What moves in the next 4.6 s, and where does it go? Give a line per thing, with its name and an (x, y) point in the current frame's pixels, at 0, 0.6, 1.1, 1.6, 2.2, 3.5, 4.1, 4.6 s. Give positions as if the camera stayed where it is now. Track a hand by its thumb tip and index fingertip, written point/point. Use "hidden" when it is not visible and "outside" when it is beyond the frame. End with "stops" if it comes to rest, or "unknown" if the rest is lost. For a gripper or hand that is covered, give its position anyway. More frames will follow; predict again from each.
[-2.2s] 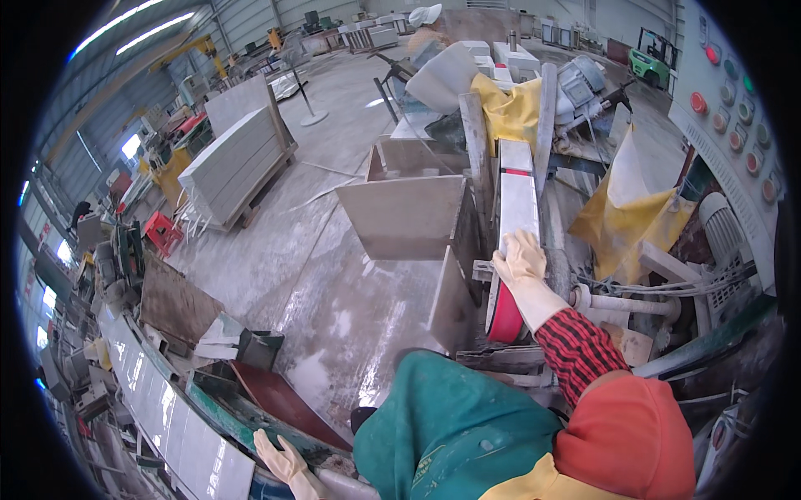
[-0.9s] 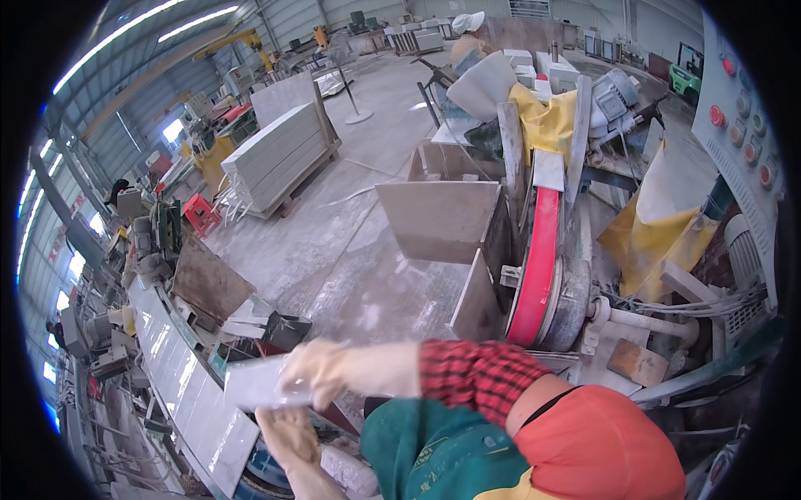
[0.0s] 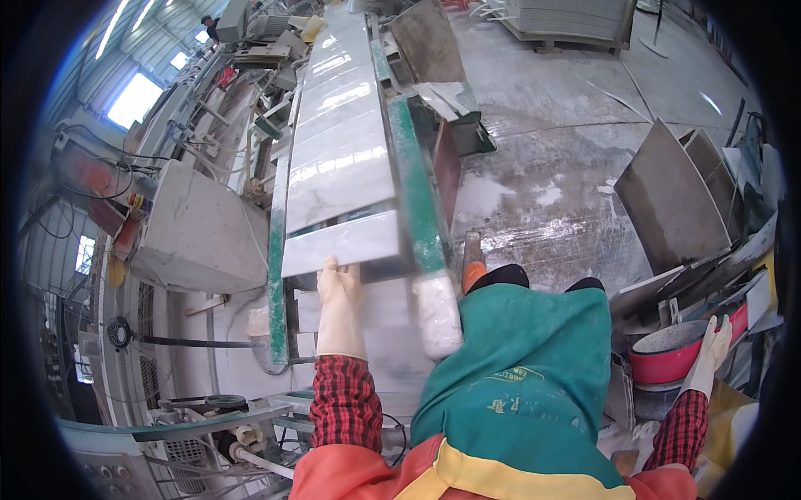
white marble tile: (340, 244) (345, 230) (346, 227) (346, 230) (377, 212) (559, 182) stops
white marble tile: (758, 300) (758, 300) (758, 300) (758, 300) (752, 315) (744, 309) stops
left hand: (328, 258)/(330, 252) (331, 244)/(336, 237) (333, 242)/(340, 237) (337, 238)/(340, 242) (335, 242)/(337, 237) (448, 217)/(441, 193) unknown
right hand: (715, 319)/(727, 315) (713, 324)/(726, 319) (710, 328)/(722, 323) (709, 323)/(722, 318) (733, 322)/(736, 331) (728, 306)/(739, 311) (725, 309)/(736, 314) (723, 311)/(733, 315)

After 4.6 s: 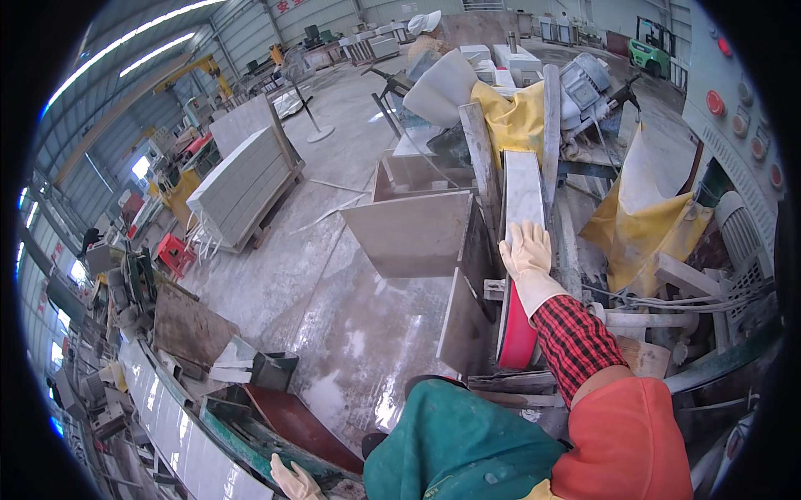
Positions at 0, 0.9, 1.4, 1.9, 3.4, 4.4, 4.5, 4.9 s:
white marble tile: (524, 206) (523, 216) (524, 223) (524, 231) (524, 236) outside outside outside
left hand: (295, 465)/(277, 457) (292, 467)/(274, 458) (291, 466)/(274, 456) (291, 464)/(273, 455) (294, 464)/(279, 456) outside/(260, 486) outside outside
right hand: (506, 243)/(517, 226) (505, 254)/(515, 237) (505, 261)/(516, 244) (504, 268)/(515, 252) (507, 279)/(524, 250) (301, 485)/(274, 489) outside (351, 372)/(329, 360)

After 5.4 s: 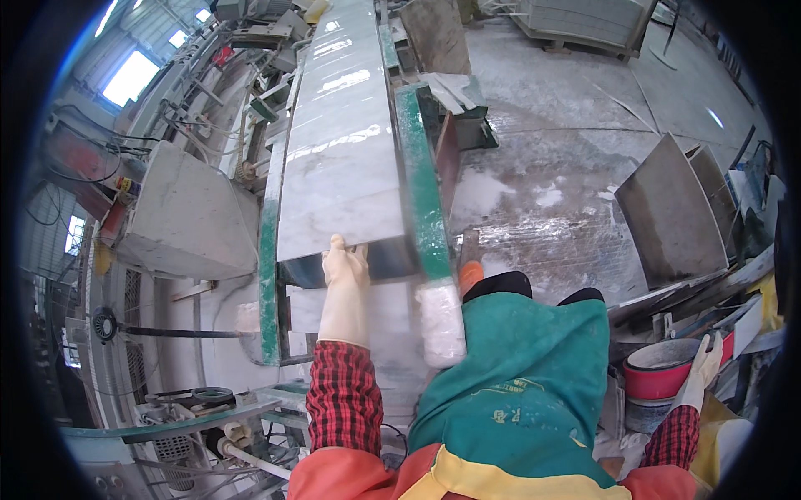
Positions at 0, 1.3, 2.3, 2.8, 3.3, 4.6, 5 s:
white marble tile: (340, 229) (344, 190) stops
white marble tile: (747, 325) (745, 336) (743, 333) (740, 333) (739, 337) (732, 342) (730, 343)
left hand: (335, 237)/(337, 234) (328, 223)/(328, 227) (450, 219)/(438, 193) (451, 219)/(441, 193) (451, 221)/(440, 194) (436, 216)/(432, 192) (439, 215)/(434, 193)
right hand: (709, 338)/(719, 331) (723, 337)/(736, 341) (727, 328)/(732, 336) (723, 329)/(729, 336) (721, 333)/(729, 338) (714, 338)/(721, 343) (712, 340)/(718, 345)

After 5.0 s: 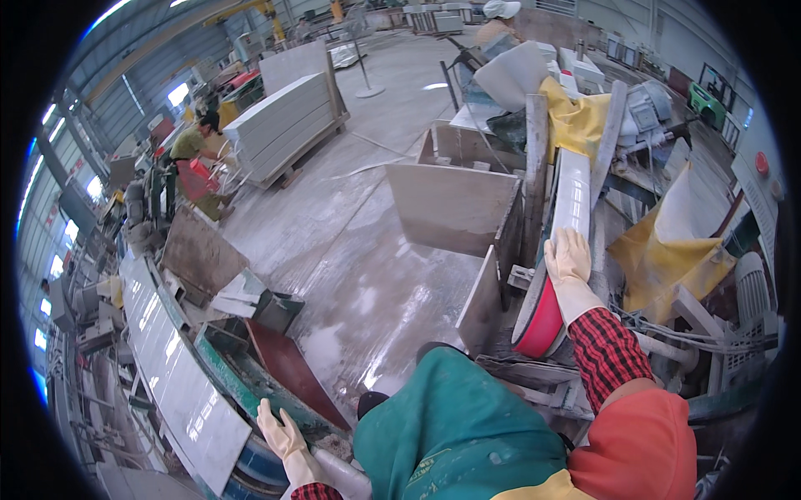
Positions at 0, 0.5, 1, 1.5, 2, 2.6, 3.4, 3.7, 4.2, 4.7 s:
white marble tile: (571, 215) (567, 223) (567, 223) (572, 223) (570, 212) (577, 226) (575, 242) (575, 225) (302, 323) (236, 467)
left hand: (280, 413)/(264, 402) (281, 412)/(266, 401) (283, 411)/(266, 400) (285, 409)/(267, 401) (284, 411)/(268, 401) (279, 416)/(266, 406) (286, 410)/(268, 400) (287, 409)/(269, 400) (281, 389)/(286, 368) (243, 487)/(238, 482)
right hand: (551, 242)/(561, 235) (553, 247)/(561, 237) (553, 250)/(560, 237) (556, 247)/(562, 231) (559, 231)/(562, 213) (563, 210)/(569, 195) (558, 265)/(579, 240) (566, 260)/(579, 233) (377, 346)/(334, 303) (282, 417)/(251, 410)

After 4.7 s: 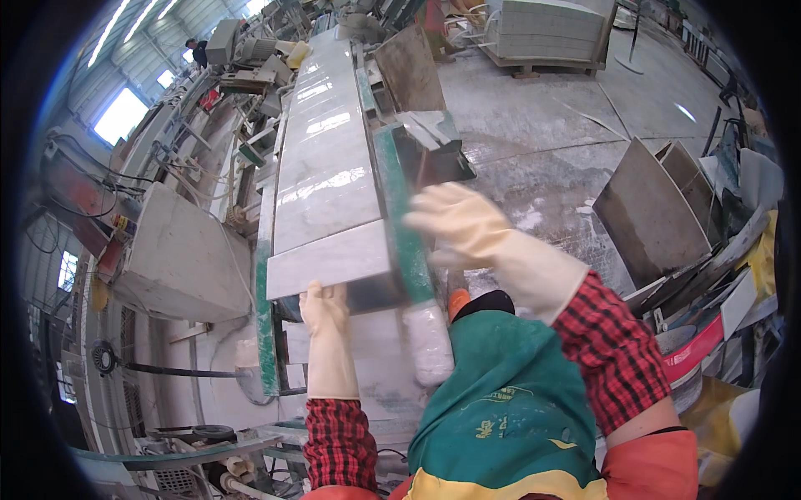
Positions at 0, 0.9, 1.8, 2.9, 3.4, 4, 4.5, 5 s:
white marble tile: (328, 260) (330, 255) (334, 233) stops
white marble tile: (738, 304) (738, 304) (744, 301) (735, 311) (723, 323) (713, 334) (713, 330) (705, 342)
left hand: (315, 282)/(311, 273) (317, 268)/(319, 262) (411, 240)/(402, 215) (423, 240)/(419, 216) (425, 241)/(420, 218) (427, 243)/(423, 220) (420, 242)/(420, 221) (428, 241)/(428, 225)
right hand: (442, 252)/(419, 222) (701, 328)/(714, 322) (718, 310)/(732, 306) (711, 318)/(722, 314) (703, 328)/(713, 326) (692, 339)/(706, 331) (711, 319)/(722, 313) (680, 355)/(705, 354)

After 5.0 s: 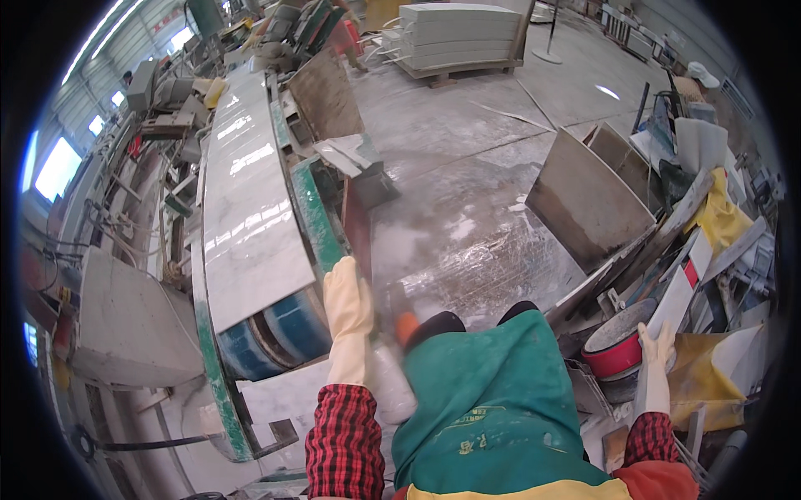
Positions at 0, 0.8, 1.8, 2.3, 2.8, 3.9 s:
white marble tile: (668, 312) (534, 212) (272, 321) (270, 316) stops
white marble tile: (701, 252) (701, 252) (701, 252) (701, 252) (701, 252) (690, 269)
left hand: (360, 281)/(356, 264) (396, 260)/(400, 242) (269, 335)/(264, 333) (264, 328)/(259, 331) (260, 327)/(261, 324) (264, 329)/(259, 330)
right hand: (644, 328)/(670, 319) (581, 278)/(580, 228) (636, 272)/(646, 254) (661, 301)/(674, 295) (658, 306)/(671, 299) (676, 285)/(682, 286)

